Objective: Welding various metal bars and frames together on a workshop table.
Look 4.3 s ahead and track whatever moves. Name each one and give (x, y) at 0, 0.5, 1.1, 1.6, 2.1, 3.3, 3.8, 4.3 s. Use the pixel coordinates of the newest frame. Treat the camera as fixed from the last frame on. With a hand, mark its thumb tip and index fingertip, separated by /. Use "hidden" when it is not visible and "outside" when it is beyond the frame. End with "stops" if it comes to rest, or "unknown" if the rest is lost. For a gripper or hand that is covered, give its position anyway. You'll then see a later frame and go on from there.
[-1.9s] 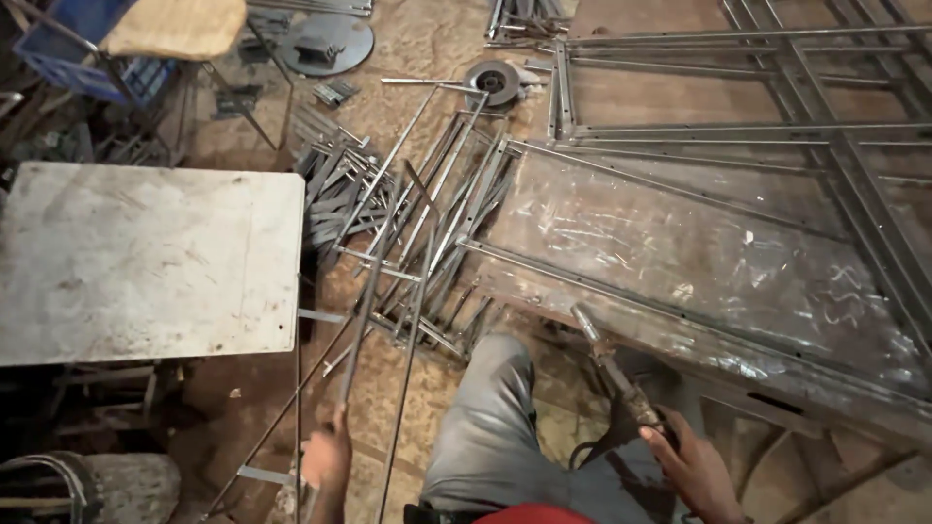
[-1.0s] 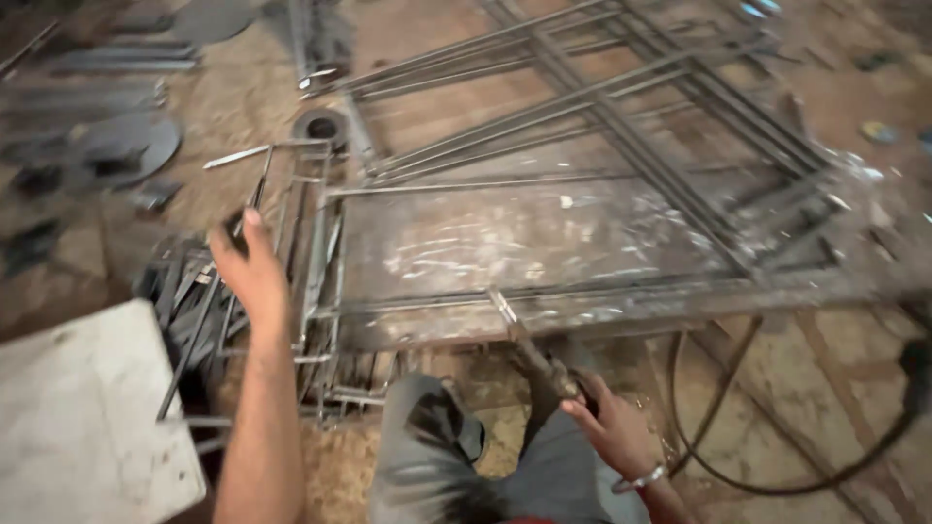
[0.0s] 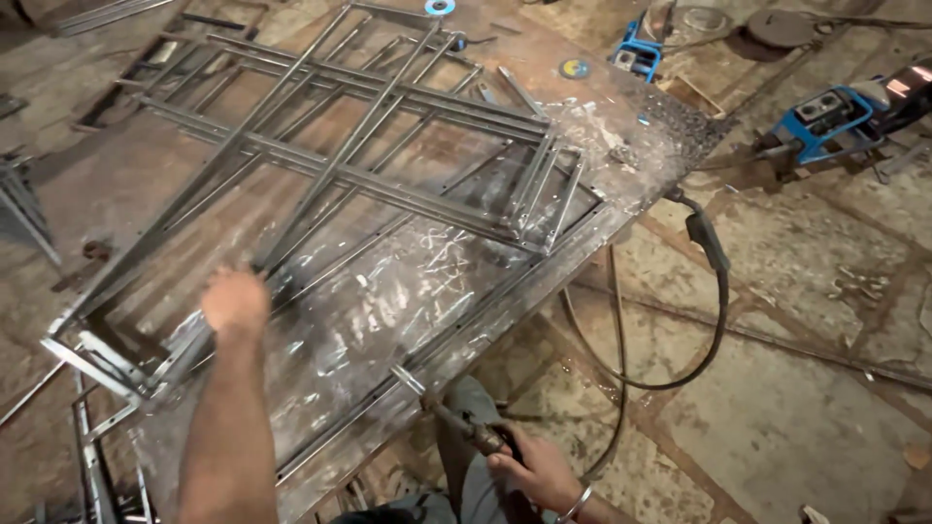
rectangular metal frame: (262, 182) (227, 304) (185, 331) (9, 419) (129, 393) (351, 349) (350, 347) (367, 330)
welding torch: (469, 425) (489, 415) (496, 409) (489, 414) (492, 416) (403, 369) (391, 382) (398, 369)
left hand: (266, 271)/(237, 268) (287, 397)/(265, 403) (240, 390)/(226, 417) outside/(20, 430) (94, 439)/(142, 401) (424, 493)/(409, 486) (428, 493)/(409, 482) (445, 479)/(425, 473)
right hand: (493, 457)/(498, 423) (505, 450)/(510, 419) (519, 443)/(518, 421) (511, 443)/(509, 421) (515, 448)/(513, 422) (437, 393)/(444, 376) (413, 402)/(419, 373) (420, 393)/(437, 378)

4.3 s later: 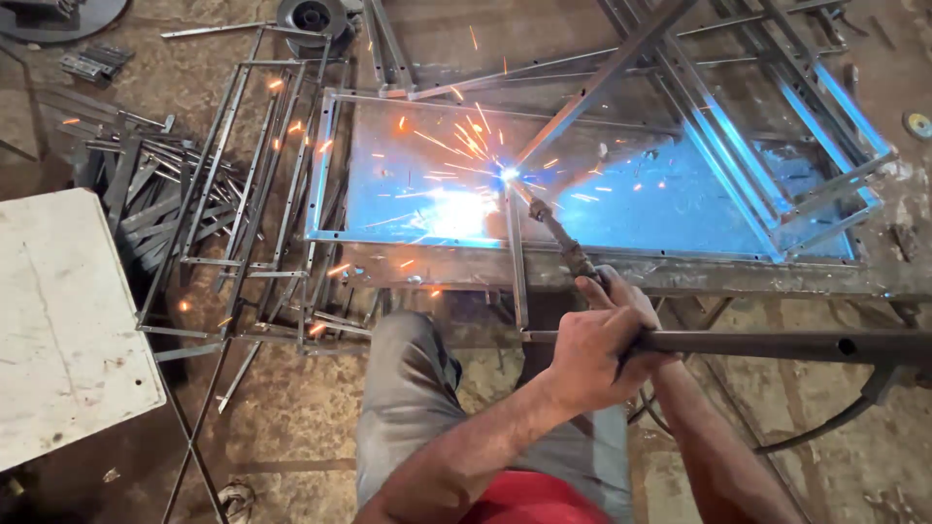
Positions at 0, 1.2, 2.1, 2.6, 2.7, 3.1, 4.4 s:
rectangular metal frame: (692, 204) (688, 204) (689, 204) (699, 195) (712, 181) (620, 104) (491, 103)
welding torch: (574, 255) (574, 256) (578, 254) (588, 246) (582, 252) (577, 279) (562, 281)
left hand: (668, 353)/(646, 338) (670, 355)/(643, 334) (671, 355)/(640, 336) (641, 334)/(634, 328) (624, 328)/(619, 317) (530, 137)/(510, 143) (304, 60)/(353, 91)
right hand: (580, 285)/(594, 286) (589, 285)/(595, 289) (587, 286)/(597, 284) (603, 290)/(602, 283) (615, 294)/(602, 290) (590, 309)/(589, 312) (588, 316)/(596, 319)

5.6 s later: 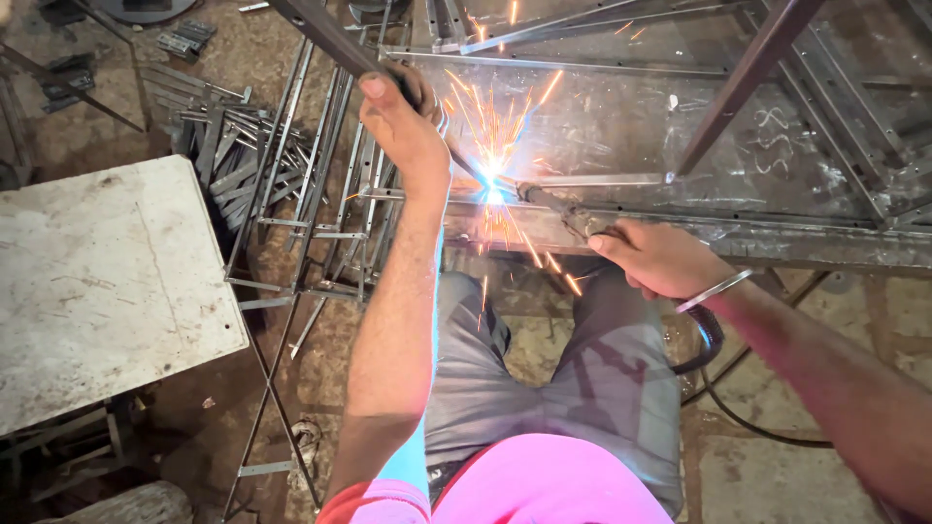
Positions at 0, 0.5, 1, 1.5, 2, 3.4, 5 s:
rectangular metal frame: (553, 87) (555, 87) (560, 88) (561, 91) (564, 91) (555, 86) (563, 23)
welding torch: (580, 220) (582, 219) (581, 218) (581, 221) (582, 223) (612, 260) (613, 307)
left hand: (365, 81)/(409, 86) (357, 83)/(401, 88) (363, 86)/(410, 93) (368, 83)/(413, 92) (373, 81)/(417, 93) (375, 65)/(413, 84) outside/(481, 0)
right hand: (594, 241)/(616, 262) (598, 242)/(619, 259) (597, 238)/(612, 255) (593, 244)/(616, 262) (595, 247)/(615, 261) (626, 296)/(636, 275) (621, 341)/(639, 320)

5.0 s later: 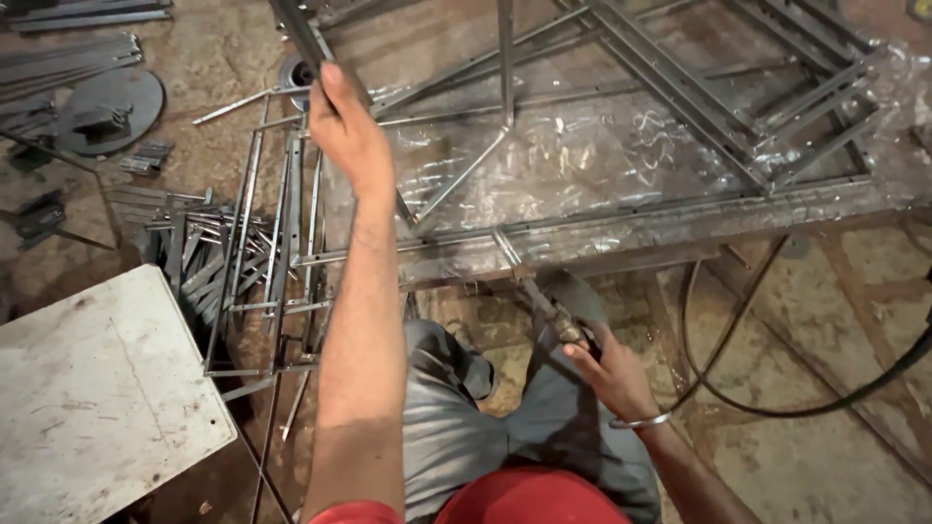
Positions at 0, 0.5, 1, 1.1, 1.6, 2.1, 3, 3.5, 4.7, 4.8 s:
rectangular metal frame: (422, 87) (463, 46) (464, 95) (464, 103) (465, 135) (417, 179) (408, 184) (447, 141) (528, 167) (528, 179)
welding torch: (556, 316) (557, 318) (555, 334) (559, 334) (554, 342) (546, 344) (543, 349) (542, 358) (600, 308) (568, 266)
left hand: (329, 70)/(353, 84) (401, 27)/outside unknown
right hand: (568, 346)/(585, 324) (569, 346)/(585, 328) (569, 360)/(586, 329) (570, 365)/(588, 334) (568, 372)/(584, 337) (562, 375)/(577, 338) (556, 378)/(574, 338) (553, 387)/(570, 347) (615, 342)/(615, 340) (624, 338)/(625, 338)

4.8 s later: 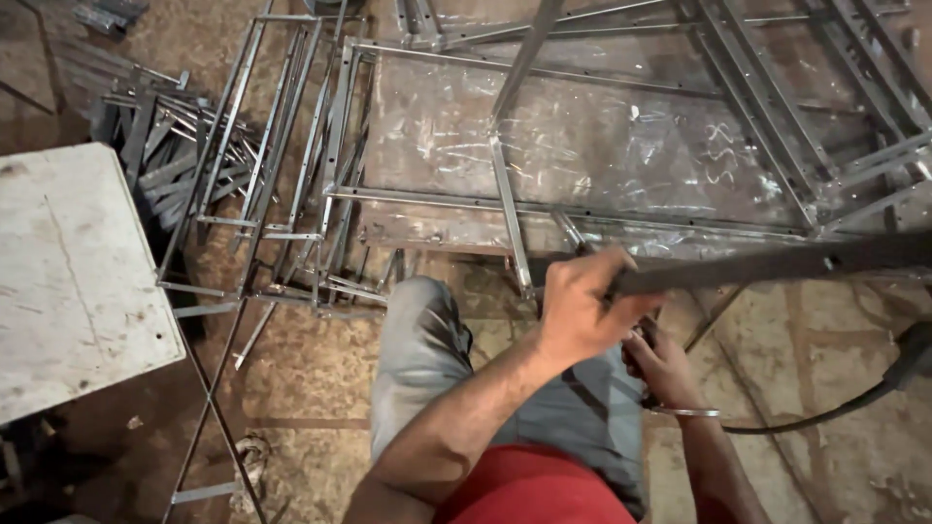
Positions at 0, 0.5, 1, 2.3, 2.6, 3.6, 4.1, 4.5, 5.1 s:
rectangular metal frame: (648, 153) (654, 164) (655, 158) (669, 159) (666, 160) (666, 159) (590, 73) (450, 42) outside
welding torch: (585, 250) (593, 220) (574, 212) (579, 207) (580, 207) (582, 205) (591, 240) (560, 272) (567, 278)
left hand: (656, 288)/(626, 276) (649, 316)/(618, 299) (659, 315)/(612, 305) (664, 317)/(620, 301) (663, 319)/(621, 301) (659, 319)/(613, 301) (526, 235)/(509, 215) (300, 63)/(311, 84) (325, 22)/(356, 37)
right hand: (626, 332)/(622, 332) (602, 246)/(608, 241) (581, 238)/(595, 224) (589, 236)/(603, 231) (591, 239)/(601, 230) (588, 234)/(600, 232) (599, 269)/(609, 264) (567, 296)/(583, 276) (577, 312)/(586, 291)

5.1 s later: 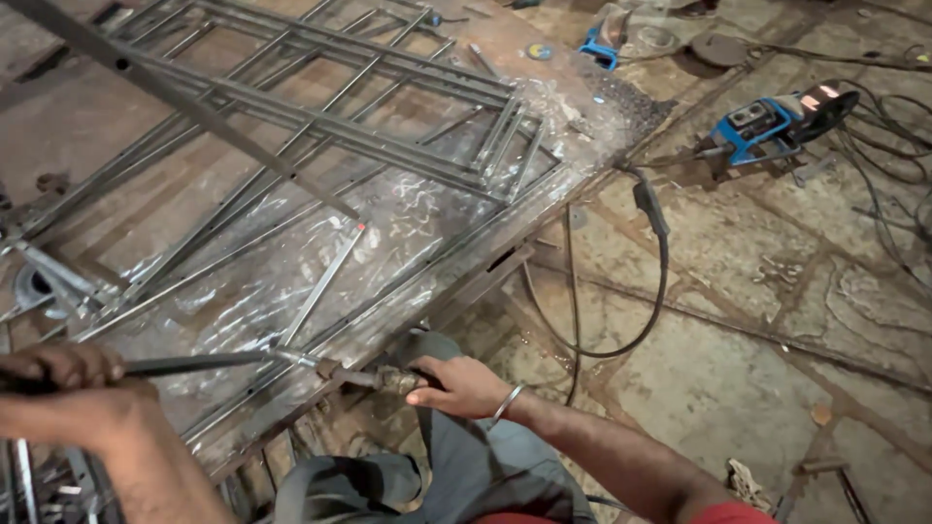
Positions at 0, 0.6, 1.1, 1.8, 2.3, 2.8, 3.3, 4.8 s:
rectangular metal frame: (146, 247) (165, 297) (159, 312) (187, 299) (197, 302) (206, 299) stops
welding torch: (386, 380) (402, 389) (380, 379) (347, 354) (346, 352) (351, 350) (355, 352) (357, 358)
left hand: outside/(45, 376) outside/(17, 407) outside outside/(42, 403) outside/(44, 412) outside/(49, 404) outside/(52, 400) outside/(49, 390)
right hand: (410, 401)/(414, 371) (424, 404)/(436, 386) (398, 391)/(414, 371) (362, 366)/(392, 361) (366, 365)/(397, 363) (372, 363)/(400, 362) (374, 363)/(402, 362) (374, 370)/(407, 369)

